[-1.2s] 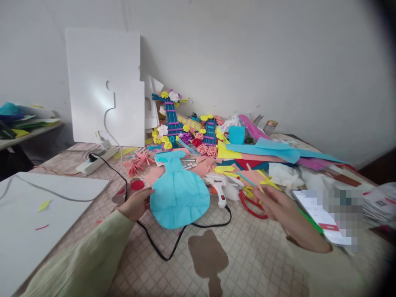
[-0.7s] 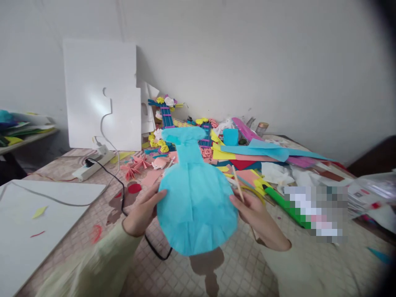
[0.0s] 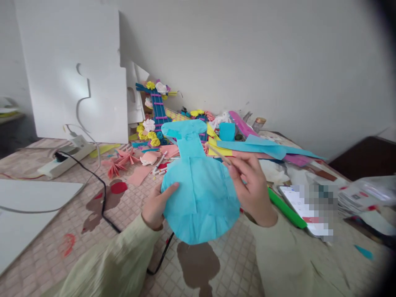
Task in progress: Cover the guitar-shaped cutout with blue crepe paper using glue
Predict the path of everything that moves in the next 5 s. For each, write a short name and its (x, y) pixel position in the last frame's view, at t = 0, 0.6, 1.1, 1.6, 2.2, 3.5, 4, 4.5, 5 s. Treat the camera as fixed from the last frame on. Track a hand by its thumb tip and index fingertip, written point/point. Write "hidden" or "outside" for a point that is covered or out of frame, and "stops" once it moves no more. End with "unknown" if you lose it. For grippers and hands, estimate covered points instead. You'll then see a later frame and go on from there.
blue paper-covered guitar-shaped cutout: (199, 190) (196, 188) (197, 190) (200, 194) (172, 168) (170, 161) (176, 164) (199, 182) (202, 180)
thin wooden stick: (222, 158) (208, 191) (210, 184) (212, 178) (192, 202) (202, 187) (200, 191) (249, 172) (271, 180)
left hand: (180, 183)/(178, 178) (178, 183)/(178, 178) (180, 185)/(178, 178) (182, 186)/(181, 181) (160, 177)/(158, 168) (159, 176)/(156, 167) (160, 176)/(157, 166) (177, 185)/(176, 176) (170, 178)/(173, 174)
right hand: (233, 170)/(225, 162) (224, 189)/(214, 188) (226, 186)/(216, 183) (226, 186)/(218, 181) (212, 208)/(202, 203) (217, 196)/(211, 193) (216, 197)/(209, 193) (232, 178)/(230, 173) (237, 183)/(236, 180)

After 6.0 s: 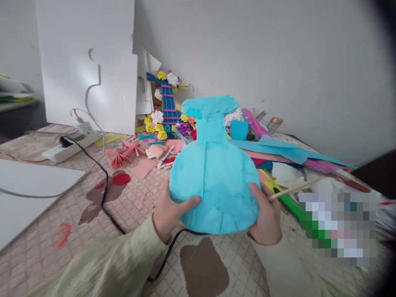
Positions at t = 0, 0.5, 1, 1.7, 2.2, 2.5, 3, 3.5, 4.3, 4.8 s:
blue paper-covered guitar-shaped cutout: (214, 175) (219, 172) (218, 176) (206, 192) (205, 191) (205, 190) (204, 187) (205, 192) (207, 190) (205, 187)
thin wooden stick: (294, 188) (296, 187) (292, 180) (218, 207) (208, 216) (212, 214) (212, 213) (209, 216) (223, 208) (227, 204)
left hand: (199, 194)/(179, 173) (189, 186)/(187, 173) (176, 178)/(188, 178) (185, 180)/(189, 179) (185, 180)/(187, 180) (185, 180)/(187, 180) (184, 180)/(188, 179) (186, 180)/(191, 177) (184, 178)/(186, 177) (182, 177)/(184, 176)
right hand: (251, 183)/(249, 178) (255, 181)/(253, 177) (255, 178)/(251, 176) (240, 207)/(230, 206) (228, 211)/(220, 213) (232, 209)/(224, 211) (230, 209)/(223, 211) (229, 210)/(222, 213) (245, 204)/(235, 207) (245, 202)/(239, 203)

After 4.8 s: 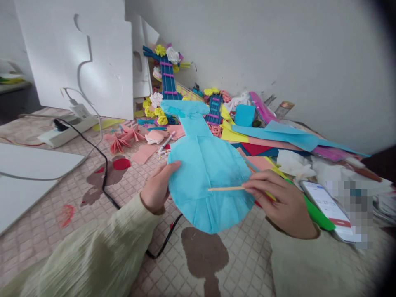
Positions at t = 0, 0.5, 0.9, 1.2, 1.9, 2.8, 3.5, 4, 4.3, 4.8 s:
blue paper-covered guitar-shaped cutout: (207, 172) (208, 175) (207, 174) (207, 173) (208, 173) (184, 139) (172, 137) (185, 152) (204, 193) (204, 186)
thin wooden stick: (230, 189) (218, 199) (213, 200) (212, 200) (227, 193) (258, 157) hidden hidden hidden hidden
white hot glue gun: hidden hidden hidden hidden hidden (224, 174) (225, 174) (324, 215) (377, 271) (321, 171)
left hand: (182, 161)/(185, 161) (184, 165)/(186, 166) (185, 166)/(188, 169) (185, 164)/(188, 167) (183, 163)/(185, 162) (151, 137)/(155, 128) (137, 137)/(143, 126) (154, 144)/(161, 138) (186, 166)/(187, 161) (181, 169)/(185, 157)
right hand: (249, 188)/(242, 188) (238, 195)/(230, 195) (236, 195)/(225, 197) (234, 195)/(224, 197) (248, 190)/(238, 192) (266, 168)/(266, 169) (218, 181)/(228, 198) (306, 218)/(291, 205) (348, 275)/(341, 257) (309, 183)/(297, 174)

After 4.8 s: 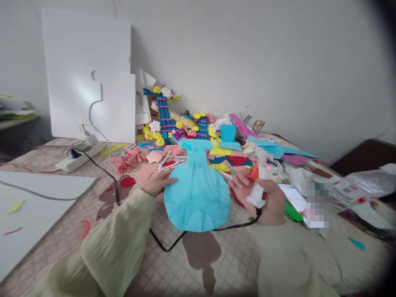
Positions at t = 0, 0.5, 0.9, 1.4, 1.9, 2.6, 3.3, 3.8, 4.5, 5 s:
blue paper-covered guitar-shaped cutout: (197, 191) (194, 183) (192, 204) stops
white hot glue gun: (264, 172) (260, 202) (240, 165) (230, 178) (230, 177) (235, 173) (236, 185) (234, 193) (238, 197) (238, 197)
left hand: (179, 180)/(182, 172) (178, 174)/(180, 167) (178, 185)/(178, 183) (195, 192)/(190, 191) (189, 188)/(188, 191) (188, 188)/(188, 190) (183, 186)/(184, 175) (186, 187)/(187, 188) stops
right hand: (256, 179)/(250, 175) (266, 208)/(258, 208) (240, 167)/(232, 169) (227, 179)/(218, 180) (228, 180)/(219, 180) (232, 177)/(224, 178) (231, 183)/(229, 186) (242, 193)/(238, 201) (284, 181)/(281, 180) (307, 189)/(300, 183)

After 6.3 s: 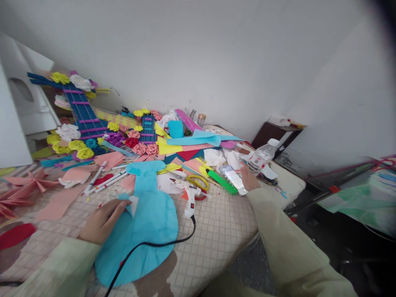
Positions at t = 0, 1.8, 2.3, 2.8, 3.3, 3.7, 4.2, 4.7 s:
white hot glue gun: (191, 193) (169, 178) (162, 185) (152, 184) (151, 184) (152, 184) (153, 185) (153, 188)
left hand: (127, 204)/(131, 205) (116, 198)/(124, 199) (114, 195)/(125, 198) (110, 193)/(125, 194) (111, 193)/(126, 193) (109, 193)/(125, 193) (102, 192)/(125, 192) (100, 192)/(125, 192)
right hand: (242, 168)/(239, 163) (164, 190)/(165, 188) (154, 197)/(156, 208) (143, 194)/(150, 204) (142, 196)/(150, 204) (144, 196)/(150, 205) (145, 196)/(151, 206) (145, 200)/(153, 210)

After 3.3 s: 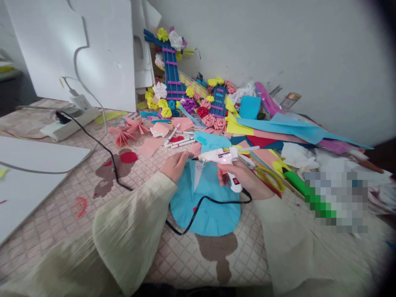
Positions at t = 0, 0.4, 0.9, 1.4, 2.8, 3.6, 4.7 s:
white hot glue gun: (224, 158) (224, 157) (224, 159) (224, 162) (226, 179) (227, 187) (238, 187)
left hand: (187, 151)/(193, 156) (186, 150)/(193, 156) (183, 148)/(194, 156) stops
right hand: (217, 165)/(221, 177) (218, 166)/(221, 178) (217, 167)/(221, 179) (217, 171)/(223, 183) (221, 191)/(238, 207) (223, 200)/(245, 216) (235, 200)/(246, 213)

